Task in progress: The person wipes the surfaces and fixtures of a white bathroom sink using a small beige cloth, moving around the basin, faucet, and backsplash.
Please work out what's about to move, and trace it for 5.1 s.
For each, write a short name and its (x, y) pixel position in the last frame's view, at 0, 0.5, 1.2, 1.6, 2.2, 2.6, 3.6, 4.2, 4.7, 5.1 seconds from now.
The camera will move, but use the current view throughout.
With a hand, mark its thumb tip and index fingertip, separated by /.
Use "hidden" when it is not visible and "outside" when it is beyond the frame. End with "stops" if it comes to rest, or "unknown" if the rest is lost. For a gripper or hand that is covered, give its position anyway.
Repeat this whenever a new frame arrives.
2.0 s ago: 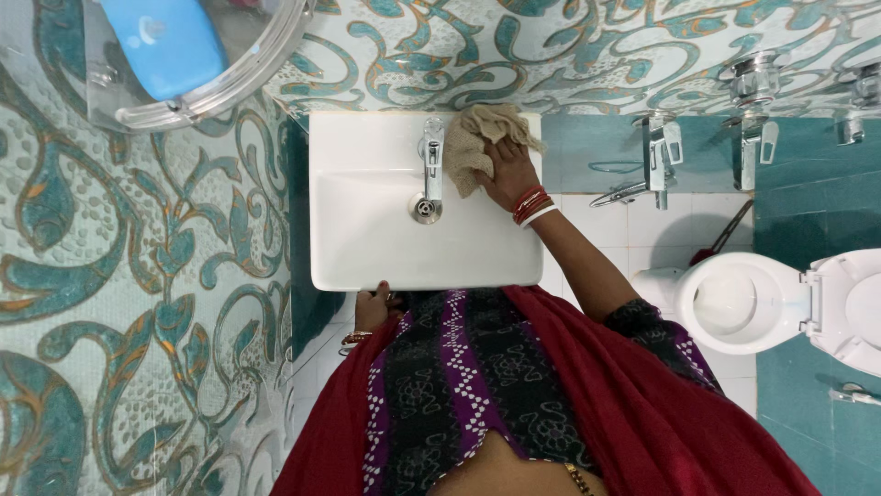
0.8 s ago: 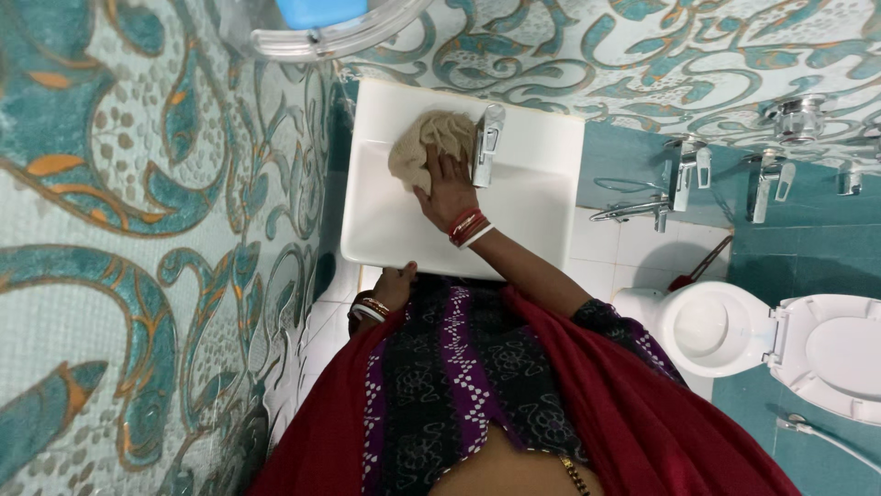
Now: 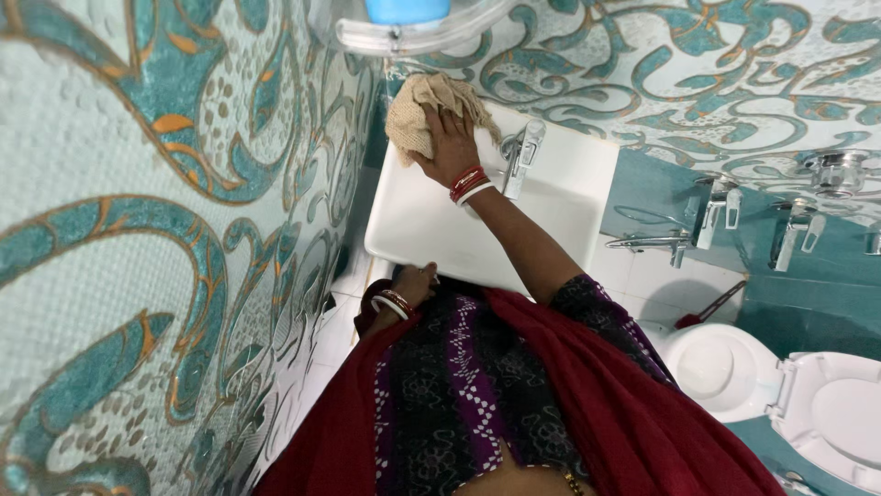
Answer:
small beige cloth: (428, 112) (415, 103) (379, 221) (417, 259) (536, 255) (449, 223) (482, 203) (544, 244) (564, 263) (577, 229)
left hand: (436, 264)/(435, 277) (438, 266)/(433, 275) (453, 284)/(451, 273) (446, 301)/(444, 291) (435, 265)/(440, 279) stops
right hand: (410, 152)/(426, 101) (401, 149)/(400, 111) (385, 254)/(374, 224) (445, 280)/(428, 256) (536, 287)/(547, 260) (461, 262)/(457, 232) (477, 226)/(494, 204) (525, 274)/(554, 259) (551, 296)/(590, 270) (570, 252)/(616, 235)

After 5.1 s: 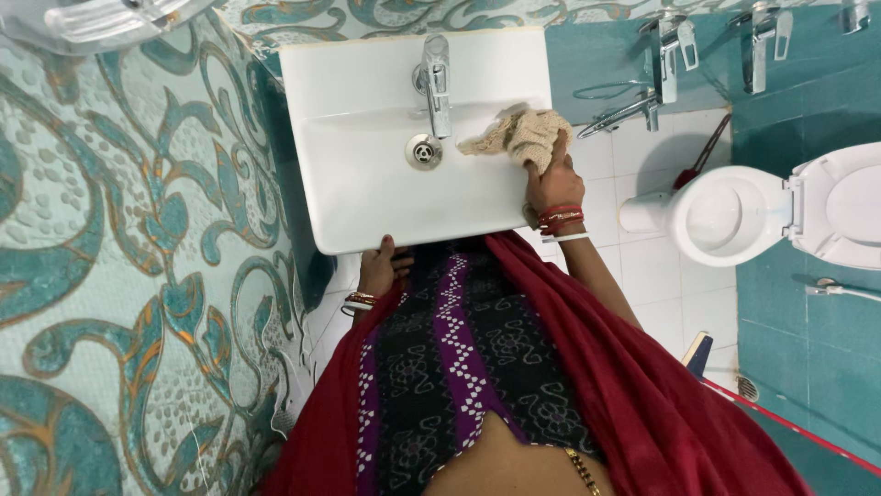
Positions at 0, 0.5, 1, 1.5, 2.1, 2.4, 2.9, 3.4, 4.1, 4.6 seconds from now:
small beige cloth: (527, 136) (528, 70) (474, 67) (485, 68) (531, 48) (539, 44) (540, 58) (548, 123) (547, 199) (510, 229)
left hand: (388, 234)/(402, 245) (389, 234)/(404, 244) (390, 232)/(402, 242) (391, 231)/(404, 244) (394, 230)/(405, 244) (391, 230)/(402, 241) (386, 233)/(398, 243) (381, 226)/(392, 235) (385, 226)/(397, 236) (370, 248)/(377, 253)
right hand: (528, 165)/(569, 127) (541, 58)/(558, 44) (457, 100)/(466, 46) (478, 90)/(505, 54) (504, 47)/(550, 37) (521, 38)/(536, 19) (525, 61)/(525, 59) (528, 140)/(528, 133) (531, 200)/(526, 206) (488, 215)/(486, 213)

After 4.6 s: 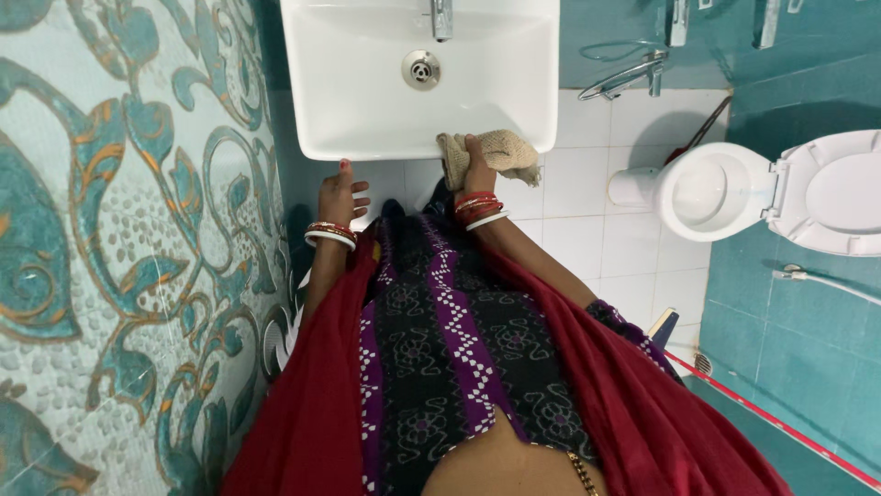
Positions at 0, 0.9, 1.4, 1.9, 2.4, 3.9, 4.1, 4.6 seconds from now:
small beige cloth: (491, 156) (343, 164) (529, 71) (443, 89) (327, 71) (487, 87) (481, 85) (364, 87)
left hand: (344, 161)/(352, 174) (272, 169)/(303, 162) (305, 137)/(287, 134) (299, 115)/(294, 116) (283, 90)/(292, 94) (294, 101)/(287, 111) stops
right hand: (470, 137)/(469, 138) (328, 148)/(314, 153) (519, 122)/(524, 94) (444, 146)/(453, 110) (326, 123)/(329, 82) (463, 105)/(495, 82) (455, 121)/(482, 94) (354, 123)/(365, 122)

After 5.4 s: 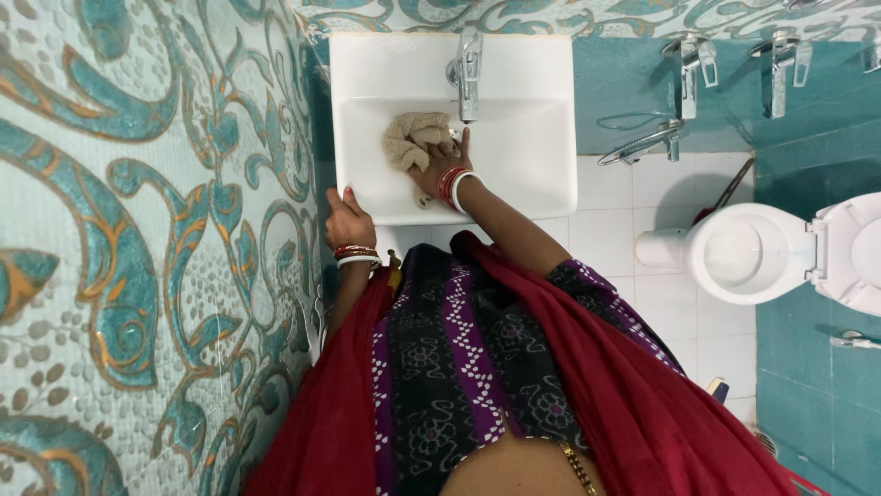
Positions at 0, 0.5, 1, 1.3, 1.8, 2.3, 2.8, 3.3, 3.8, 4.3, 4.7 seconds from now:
small beige cloth: (417, 141) (481, 137) (512, 163) (507, 178) (453, 191) (373, 164) (377, 41) (327, 82) (374, 188) (488, 185) (478, 182)
left hand: (347, 188)/(341, 197) (347, 189)/(340, 197) (343, 190)/(337, 197) (345, 192)/(340, 199) (342, 197)/(342, 199) (330, 197)/(328, 193) (324, 189)/(329, 190) (328, 193)/(336, 196) (352, 209)/(321, 210) (486, 315)/(516, 305) (476, 315)/(505, 305)
right hand: (406, 168)/(415, 143) (470, 158)/(482, 133) (490, 186)/(518, 164) (481, 201)/(511, 201) (437, 219)/(451, 200) (376, 179)/(375, 182) (347, 88)/(379, 38) (332, 135)/(328, 99) (381, 227)/(374, 201) (499, 215)/(500, 201) (481, 213)/(478, 193)

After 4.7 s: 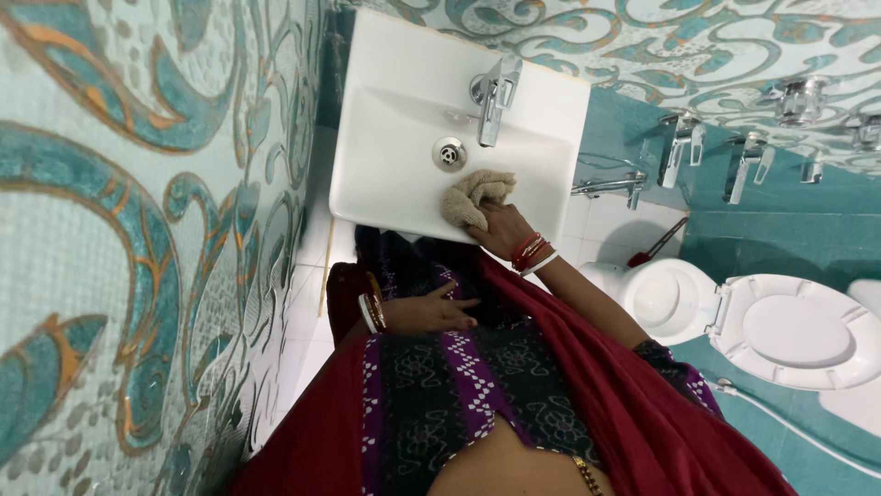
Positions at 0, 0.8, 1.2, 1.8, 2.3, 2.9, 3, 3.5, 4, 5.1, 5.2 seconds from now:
small beige cloth: (475, 197) (432, 196) (508, 189) (477, 160) (416, 139) (403, 193) (428, 194) (531, 165) (564, 129) (539, 81) (564, 89)
left hand: (446, 326)/(477, 323) (448, 320)/(441, 336) (380, 257)/(373, 266) (359, 228)/(306, 203) (360, 228)/(310, 201) (361, 225)/(309, 200) (363, 228)/(314, 203) (366, 227)/(329, 211) (357, 227)/(319, 206) (367, 225)/(322, 203) (370, 223)/(326, 201)
right hand: (471, 229)/(470, 207) (436, 228)/(436, 214) (492, 226)/(514, 193) (448, 196)/(475, 155) (389, 178)/(404, 152) (418, 224)/(425, 223) (451, 228)/(449, 223) (534, 216)/(553, 182) (561, 136)/(593, 116) (529, 122)/(553, 107) (552, 127)/(580, 111)

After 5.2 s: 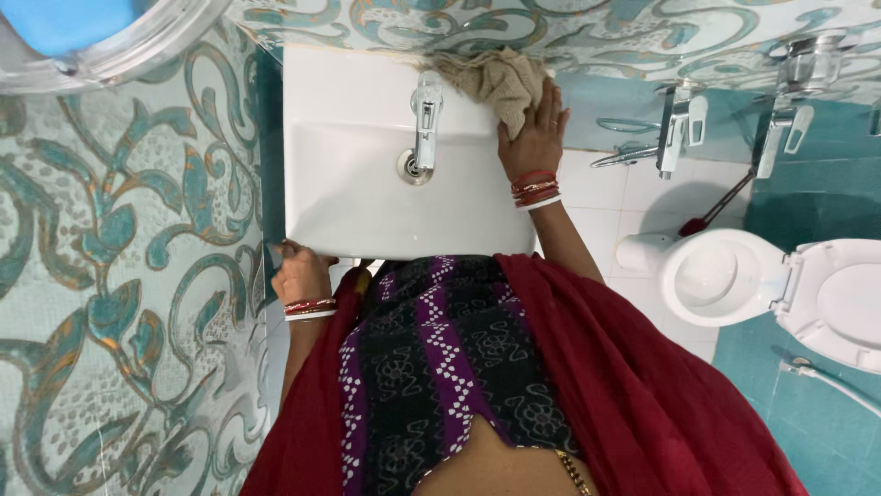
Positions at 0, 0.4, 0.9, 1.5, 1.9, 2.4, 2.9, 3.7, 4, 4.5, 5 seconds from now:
small beige cloth: (504, 84) (533, 131) (536, 208) (538, 114) (524, 95) (529, 110) (516, 182) (517, 158) (522, 150) (518, 188) (513, 224)
left hand: (332, 255)/(284, 242) (334, 254)/(309, 246) (331, 247)/(316, 239) (331, 243)/(291, 231) (328, 241)/(303, 240) (327, 239)/(287, 234) (324, 240)/(285, 240) (322, 254)/(298, 260) (330, 263)/(283, 255) (339, 234)/(310, 233) (346, 244)/(321, 242)
right hand: (500, 125)/(527, 103) (517, 195)/(544, 176) (521, 237)/(545, 230) (512, 117)/(541, 110) (515, 73)/(517, 90) (519, 89)/(511, 100) (495, 193)/(513, 197) (493, 165)/(527, 165) (494, 163)/(515, 149) (505, 201)/(508, 193) (522, 203)/(521, 202)

